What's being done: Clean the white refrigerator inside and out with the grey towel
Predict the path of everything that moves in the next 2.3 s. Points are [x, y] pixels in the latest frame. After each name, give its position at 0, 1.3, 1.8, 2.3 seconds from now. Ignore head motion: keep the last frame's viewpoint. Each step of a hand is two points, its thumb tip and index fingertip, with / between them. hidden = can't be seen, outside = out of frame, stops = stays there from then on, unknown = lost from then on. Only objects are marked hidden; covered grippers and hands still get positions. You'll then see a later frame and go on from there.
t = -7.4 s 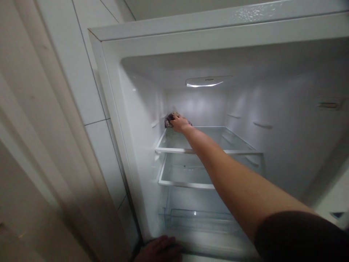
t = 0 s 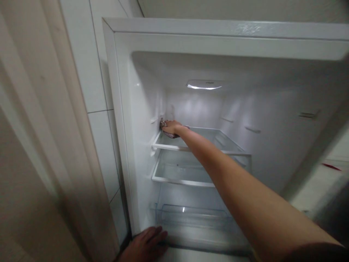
grey towel: [171, 129] hidden [216, 132] [173, 132]
left hand: [153, 252]/[166, 247] outside/[166, 247] [150, 255]/[166, 247] [152, 261]/[166, 247]

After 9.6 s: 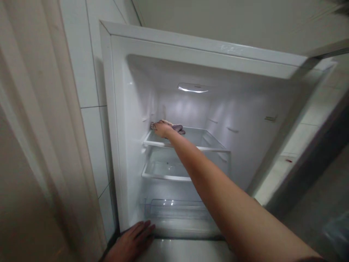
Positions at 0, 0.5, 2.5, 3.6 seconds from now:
grey towel: hidden [199, 132] [167, 128] [181, 128]
left hand: outside/[155, 238] [144, 259]/[156, 240] outside/[153, 237] outside/[153, 238]

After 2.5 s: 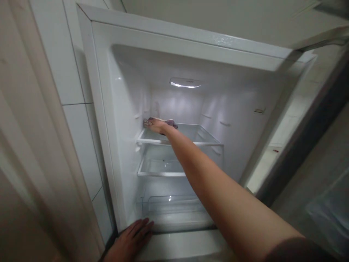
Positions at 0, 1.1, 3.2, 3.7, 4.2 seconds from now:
grey towel: [161, 125] [175, 125] outside [144, 173] [140, 232]
left hand: [138, 260]/[153, 234] outside/[153, 235] outside/[150, 251] outside/[150, 248] outside
right hand: [145, 126]/[146, 125] [161, 119]/[164, 120] outside/[132, 33] unknown

